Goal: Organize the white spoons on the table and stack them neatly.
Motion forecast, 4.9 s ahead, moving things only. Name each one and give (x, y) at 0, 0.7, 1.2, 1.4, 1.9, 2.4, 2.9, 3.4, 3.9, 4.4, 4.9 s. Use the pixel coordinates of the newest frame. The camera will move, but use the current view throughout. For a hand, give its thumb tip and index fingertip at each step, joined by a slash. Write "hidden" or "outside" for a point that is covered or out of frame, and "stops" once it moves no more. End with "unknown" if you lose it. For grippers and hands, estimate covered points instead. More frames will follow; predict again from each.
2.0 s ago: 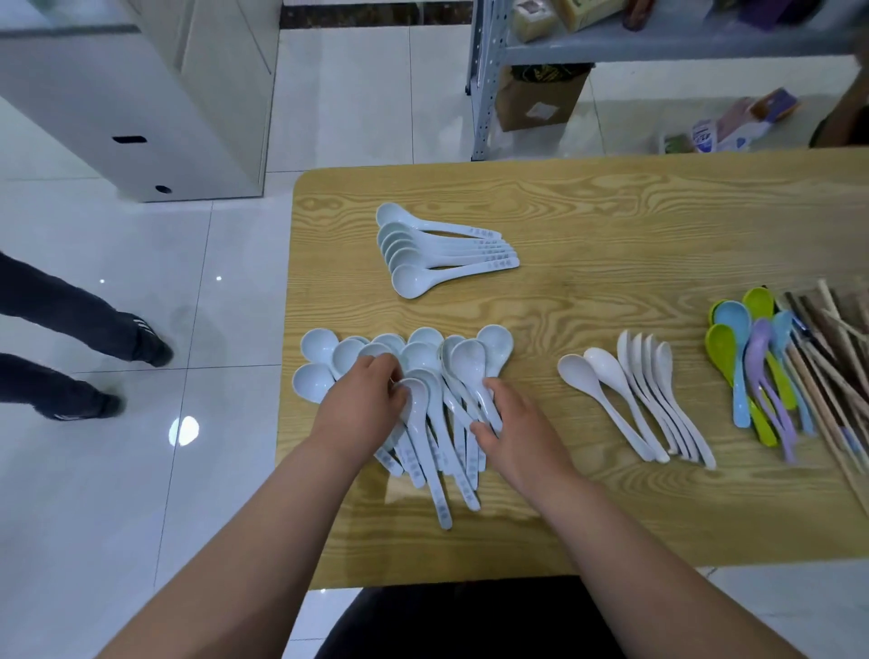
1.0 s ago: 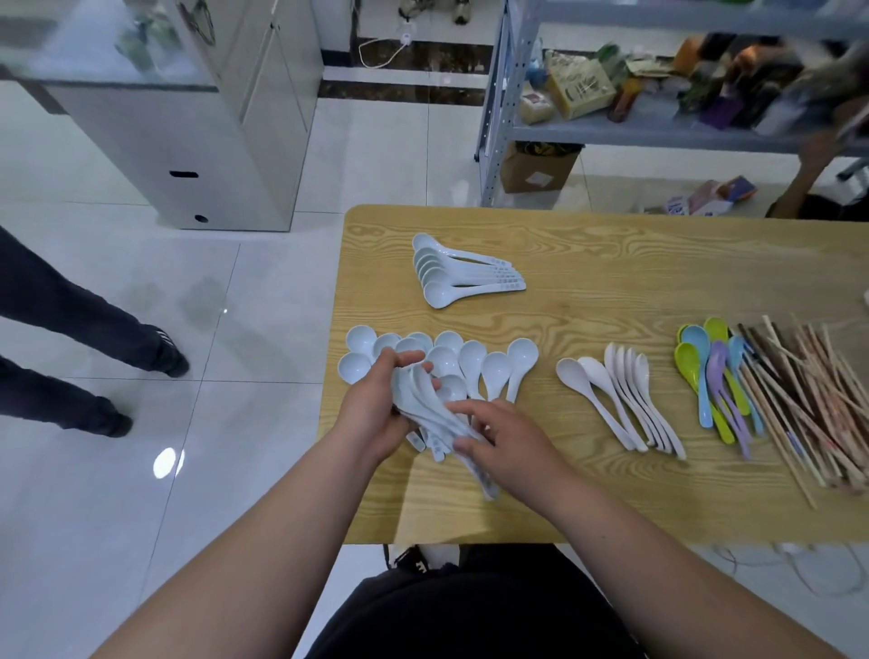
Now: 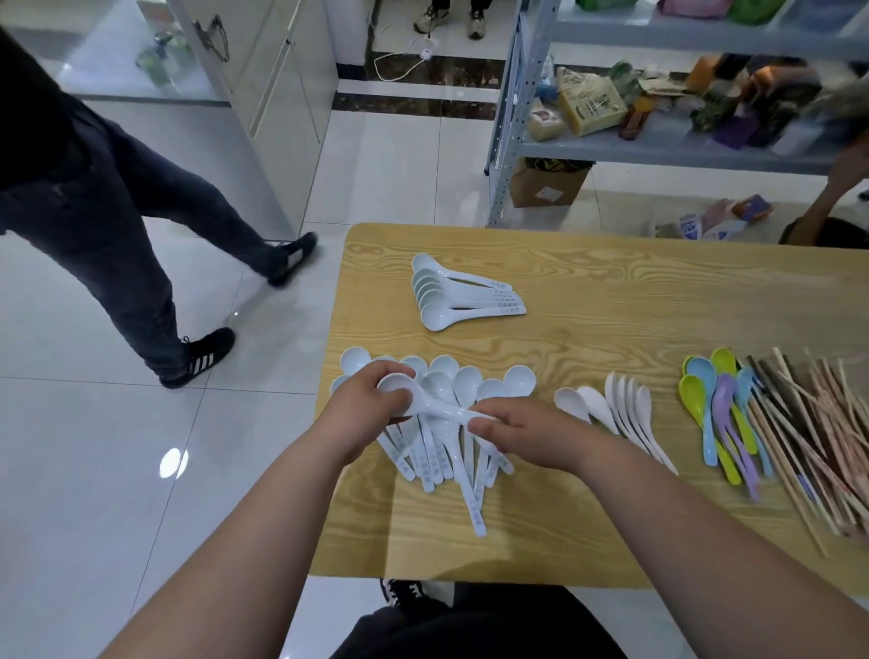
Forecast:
nested stack of white spoons: (462, 295) (462, 295) (453, 289) (452, 297) (460, 305) (455, 318) (454, 319) (455, 316) (451, 313) stops
bunch of white spoons: (437, 404) (460, 324) (458, 315) hidden hidden hidden hidden hidden hidden hidden hidden
bunch of white spoons: hidden hidden hidden (449, 447) (449, 447) (449, 447) (449, 447) (449, 447) (449, 447) (449, 447) (451, 429)
left hand: (404, 395)/(414, 375) (437, 329)/(433, 314) (436, 312)/(425, 308) (440, 312)/(421, 280) (451, 328)/(435, 270) (458, 333)/(434, 289) (455, 336)/(433, 286) (459, 333)/(439, 285) (439, 320)/(429, 292) (394, 387)/(395, 363) (393, 378)/(382, 381)
right hand: (469, 420)/(472, 435) (492, 331)/(485, 317) (475, 329)/(468, 276) (475, 318)/(471, 280) (472, 323)/(483, 287) (463, 336)/(469, 296) (462, 337)/(467, 293) (463, 336)/(468, 287) (468, 331)/(465, 285) (464, 404)/(462, 384) (460, 447)/(461, 402)

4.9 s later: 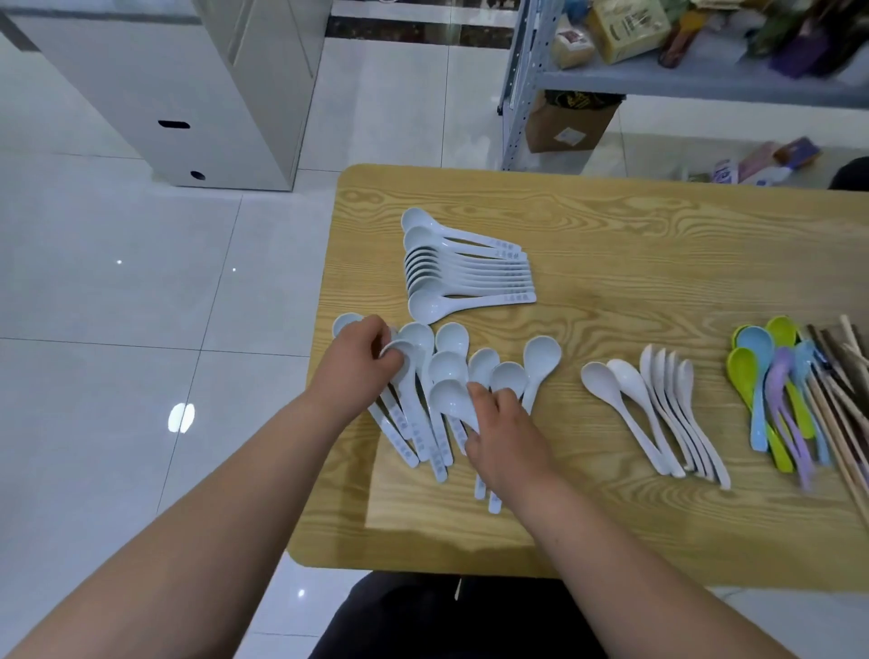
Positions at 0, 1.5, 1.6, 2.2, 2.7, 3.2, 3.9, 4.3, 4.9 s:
bunch of white spoons: (462, 408) (450, 413) (461, 409) (483, 264) (449, 203) (453, 232) hidden hidden hidden
left hand: (394, 350)/(381, 354) (432, 401)/(451, 368) (441, 396)/(467, 371) (427, 294)/(419, 267) (454, 314)/(450, 260) (458, 296)/(440, 220) (458, 300)/(435, 226) (458, 298)/(431, 227) (465, 289)/(449, 241)
right hand: (471, 429)/(473, 378) (478, 469)/(488, 477) (494, 445)/(501, 456) (512, 283)/(507, 277) (470, 217)/(474, 203) (477, 236)/(460, 226) (472, 299)/(487, 232) (469, 301)/(485, 236) (480, 297)/(490, 227)

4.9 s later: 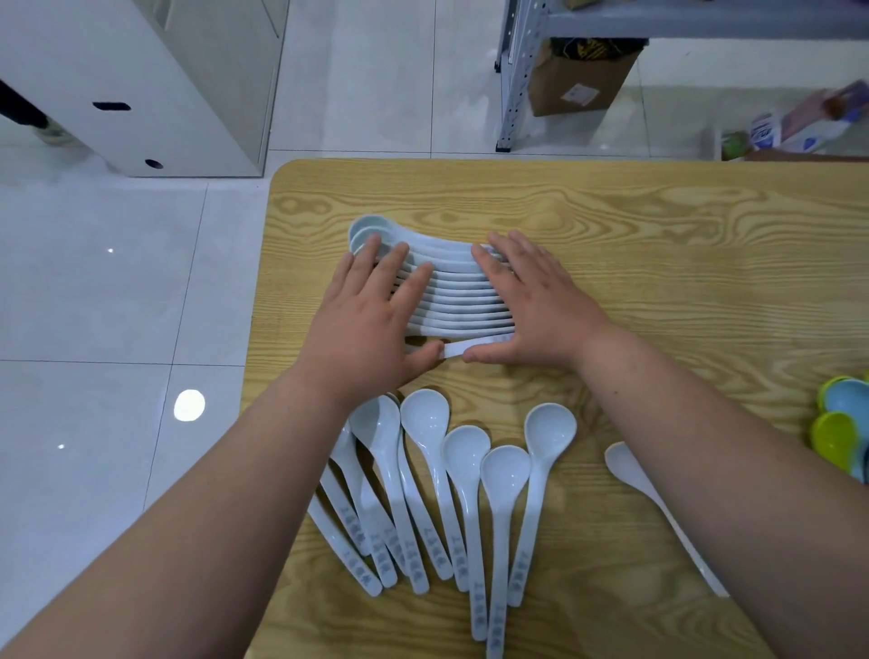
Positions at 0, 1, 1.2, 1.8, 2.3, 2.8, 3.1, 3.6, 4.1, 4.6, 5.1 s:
nested stack of white spoons: (452, 291) (434, 283) (434, 283) (434, 283) (434, 283) (434, 283) (434, 283) (434, 283) (434, 283) (434, 283) (433, 291)
bunch of white spoons: (502, 516) (502, 516) (526, 481) (511, 531) (492, 588) (471, 457) (480, 340) (413, 363) (418, 362) (420, 372) (415, 356)
left hand: (440, 342)/(419, 268) (478, 445)/(460, 421) (467, 444)/(453, 440) (465, 471)/(497, 474) (472, 549)/(481, 516) (427, 424)/(450, 415) (382, 412)/(376, 385) (375, 395)/(342, 382) (378, 380)/(355, 357) (386, 390)/(363, 362) (383, 375)/(349, 305)
right hand: (463, 349)/(477, 243) (485, 540)/(535, 442) (537, 530)/(553, 442) (548, 598)/(524, 576) (478, 609)/(472, 618) (503, 505)/(496, 523) (519, 385)/(502, 371) (456, 383)/(449, 337) (460, 386)/(454, 351) (462, 387)/(459, 368) (455, 370)/(446, 321)

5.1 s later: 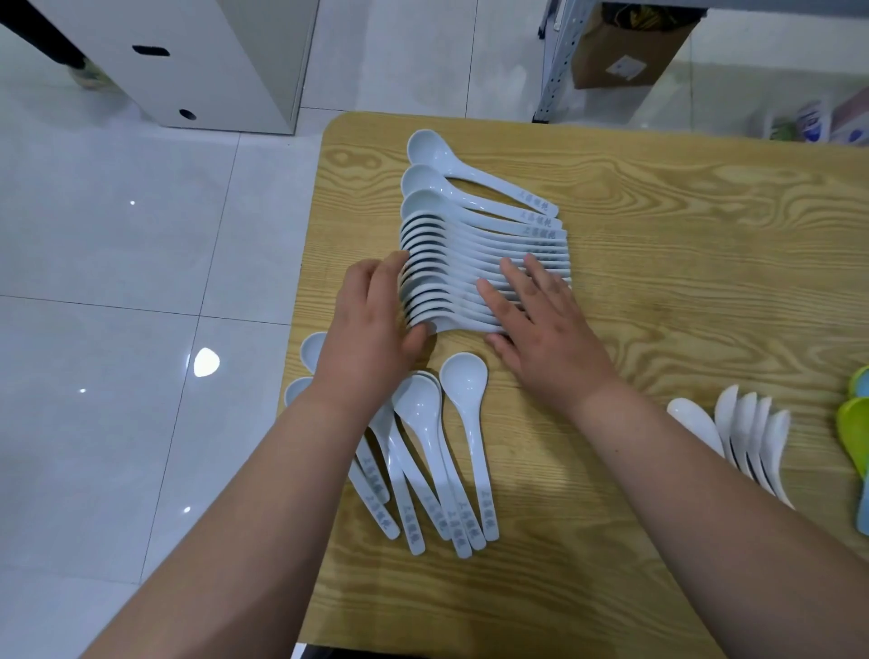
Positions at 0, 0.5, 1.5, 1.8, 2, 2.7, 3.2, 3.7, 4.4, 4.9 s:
nested stack of white spoons: (478, 251) (477, 258) (485, 263) (485, 263) (485, 263) (485, 263) (485, 263) (485, 263) (480, 258) (482, 273)
bunch of white spoons: (470, 421) (470, 421) (470, 421) (492, 407) (493, 440) (510, 485) (510, 445) (525, 174) (452, 164) (461, 208)
left hand: (426, 327)/(399, 257) (412, 316)/(408, 246) (399, 392)/(400, 376) (418, 405)/(418, 401) (459, 430)/(460, 420) (472, 395)/(507, 422) (503, 377)/(504, 350) (493, 343)/(472, 261) (478, 340)/(472, 270) (476, 342)/(471, 277)
right hand: (493, 328)/(488, 280) (487, 332)/(493, 281) (475, 470)/(473, 416) (523, 460)/(500, 416) (541, 477)/(520, 437) (555, 519)/(529, 484) (542, 462)/(512, 471) (550, 218)/(554, 166) (488, 182)/(473, 146) (496, 226)/(481, 207)

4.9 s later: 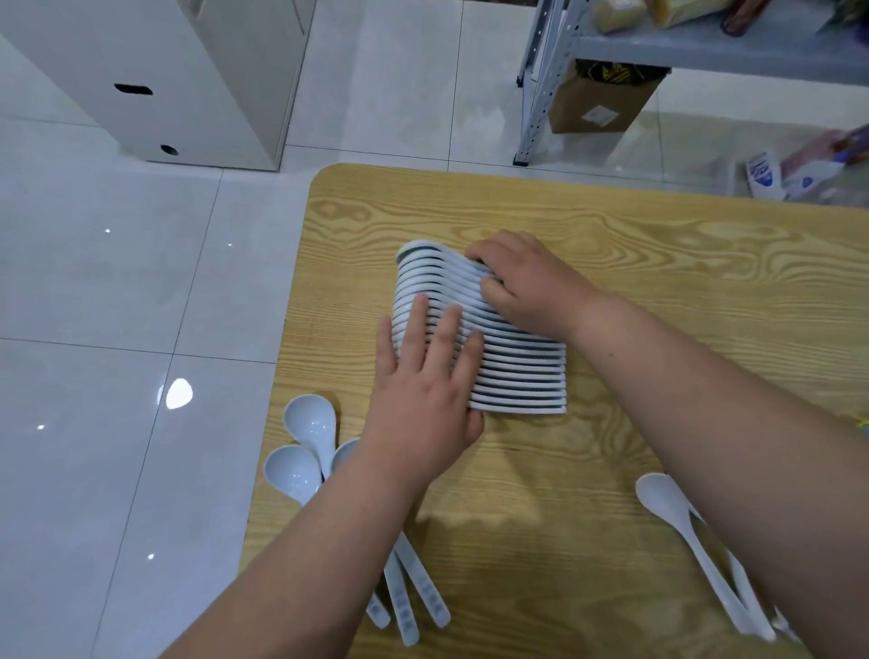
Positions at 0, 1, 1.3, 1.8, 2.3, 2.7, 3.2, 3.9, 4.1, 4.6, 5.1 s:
bunch of white spoons: (402, 560) (402, 560) (402, 560) (402, 560) (402, 560) (402, 560) (339, 561) outside outside hidden hidden
pair of white spoons: (307, 454) (307, 454) (307, 454) (307, 454) (307, 454) (307, 454) (335, 482) (345, 568) (326, 596) (445, 656) hidden
left hand: (470, 403)/(464, 334) (499, 406)/(469, 322) (498, 407)/(471, 323) (499, 402)/(471, 322) (465, 408)/(455, 363) (314, 492)/(296, 436) (291, 448)/(300, 379) (281, 532)/(276, 524) (259, 559)/(260, 548) (390, 583)/(398, 575) (596, 561)/(652, 567)
right hand: (488, 281)/(472, 260) (514, 286)/(501, 261) (515, 297)/(527, 250) (517, 298)/(528, 242) (527, 335)/(522, 286) (466, 547)/(451, 494) (409, 543)/(398, 479) (398, 603)/(384, 542) (341, 653)/(365, 591) outside/(513, 642) outside

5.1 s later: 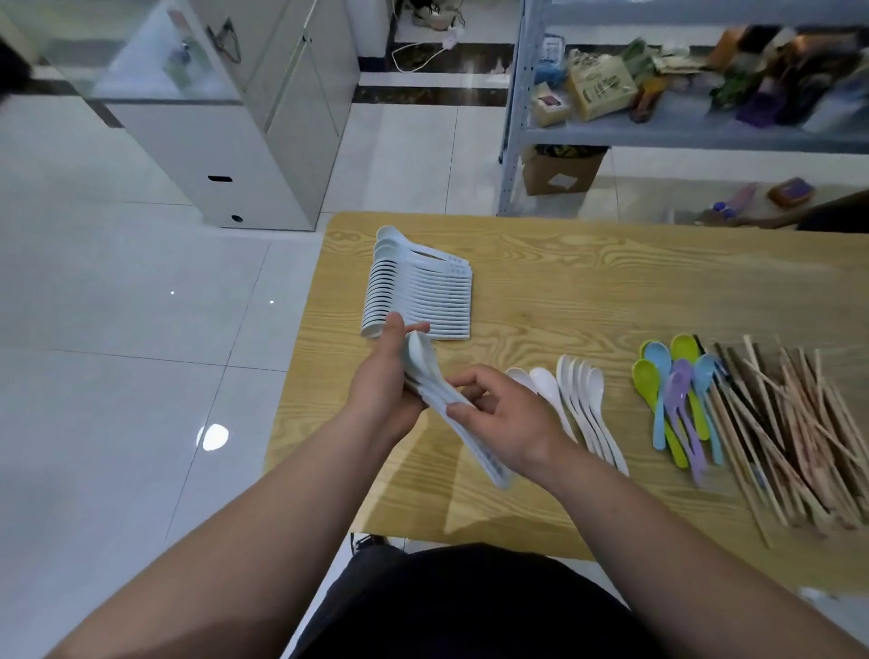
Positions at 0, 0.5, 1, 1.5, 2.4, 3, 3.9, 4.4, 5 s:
nested stack of white spoons: (417, 288) (417, 288) (417, 288) (417, 288) (417, 288) (418, 296) (403, 356) stops
bunch of white spoons: (443, 394) (447, 417) (348, 430) (345, 390) (395, 339) (417, 333) hidden hidden hidden
left hand: (401, 314)/(432, 330) (410, 336)/(429, 341) (342, 382)/(352, 347) (352, 390)/(357, 360) (385, 358)/(377, 323) (415, 358)/(414, 309) (395, 415)/(395, 364) (401, 417)/(397, 363) (402, 421)/(397, 361)
right hand: (448, 405)/(441, 386) (458, 393)/(438, 353) (382, 416)/(369, 454) (390, 413)/(398, 415) (429, 366)/(418, 346) (435, 266)/(438, 247) (431, 304)/(419, 308) (415, 314)/(404, 305) (406, 317)/(413, 298)

